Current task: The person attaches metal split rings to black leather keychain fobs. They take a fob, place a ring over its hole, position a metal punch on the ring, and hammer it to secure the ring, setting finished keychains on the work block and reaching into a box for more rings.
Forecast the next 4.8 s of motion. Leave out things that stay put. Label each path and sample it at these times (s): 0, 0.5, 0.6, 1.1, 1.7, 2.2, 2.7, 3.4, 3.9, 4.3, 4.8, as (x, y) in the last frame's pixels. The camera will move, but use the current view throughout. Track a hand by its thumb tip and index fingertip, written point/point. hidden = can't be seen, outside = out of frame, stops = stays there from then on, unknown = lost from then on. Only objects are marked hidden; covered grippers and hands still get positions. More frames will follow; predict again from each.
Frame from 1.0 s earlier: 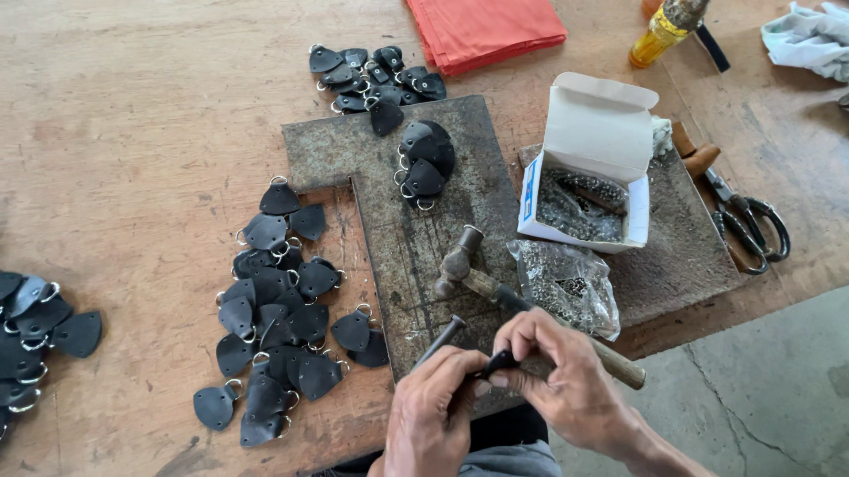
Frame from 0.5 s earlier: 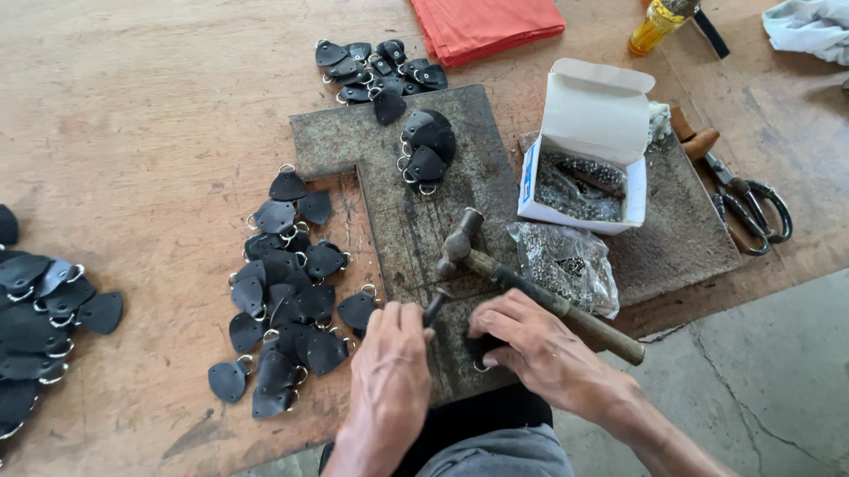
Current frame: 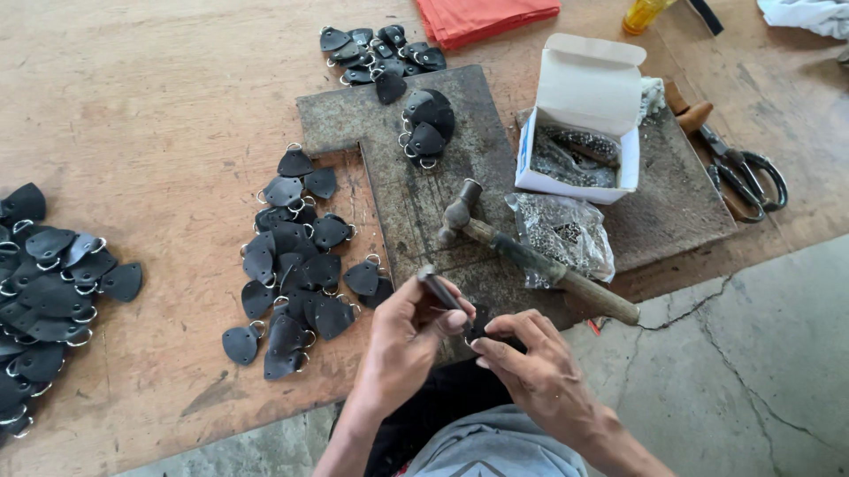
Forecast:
ball-peen hammer with wooden handle: (524, 257) (524, 257) (524, 257) (523, 253) (519, 291) (502, 312) (538, 323) (548, 347) (520, 257) (517, 266) (517, 266)
steel punch rod: (442, 293) (441, 325) (443, 324) (452, 332) (455, 337) (453, 333) (474, 342) (473, 329) (434, 315) (442, 306) (451, 299)
black leather fob with metal ring: (479, 333) (472, 352) (471, 353) (467, 354) (467, 354) (467, 354) (467, 354) (467, 354) (467, 354) (469, 344) (492, 303)
left hand: (460, 315)/(457, 299) (459, 340)/(453, 335) (458, 341)/(453, 333) (460, 343)/(457, 332) (461, 343)/(458, 326) (463, 341)/(458, 329) (470, 349)/(472, 324) (471, 336)/(472, 320) (451, 323)/(447, 314) (459, 322)/(445, 307) (395, 293)/(390, 266)
right hand: (483, 367)/(480, 347) (480, 373)/(472, 365) (479, 374)/(471, 366) (499, 279)/(509, 244) (480, 363)/(522, 296) (472, 365)/(513, 300) (542, 346)/(550, 342) (553, 372)/(565, 359) (496, 253)/(498, 213) (475, 369)/(472, 329) (511, 323)/(513, 320)

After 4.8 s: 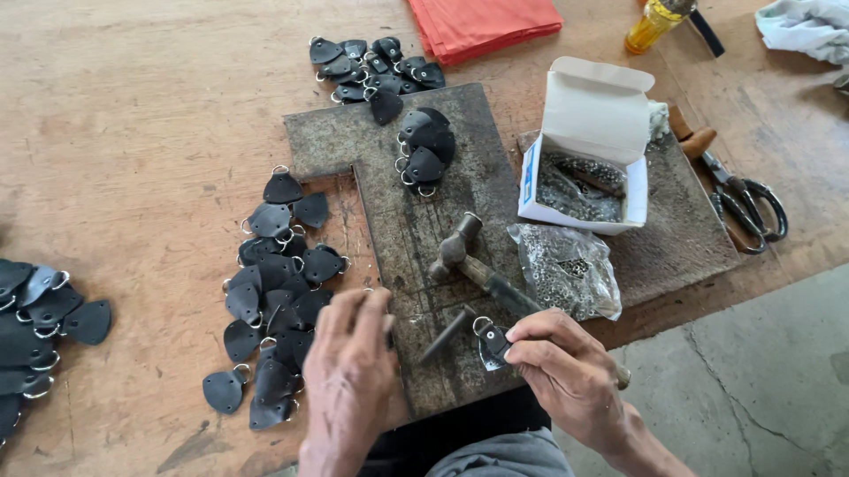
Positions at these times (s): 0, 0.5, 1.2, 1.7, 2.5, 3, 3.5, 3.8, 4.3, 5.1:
black leather fob with metal ring: (495, 342) (457, 215) (432, 167) stops
black leather fob with metal ring: (367, 309) (378, 305) (463, 332) (499, 331) (534, 362) (535, 324) (512, 295) (511, 289) (516, 279) (515, 267)
left hand: (389, 322)/(384, 294) (388, 319)/(380, 300) (447, 354)/(448, 329) (472, 349)/(473, 330) (478, 367)/(502, 350) (489, 339)/(507, 318) (492, 313)/(485, 314) (491, 308)/(486, 305) (495, 299)/(493, 294) (496, 290)/(499, 281)
right hand: (511, 355)/(514, 354) (476, 225)/(478, 214) (571, 289)/(566, 276) (574, 276)/(566, 270) (522, 356)/(518, 320) (542, 349)/(537, 308) (578, 216)/(567, 215) (574, 214)/(567, 212) (579, 205)/(572, 210) (569, 248)/(569, 248)

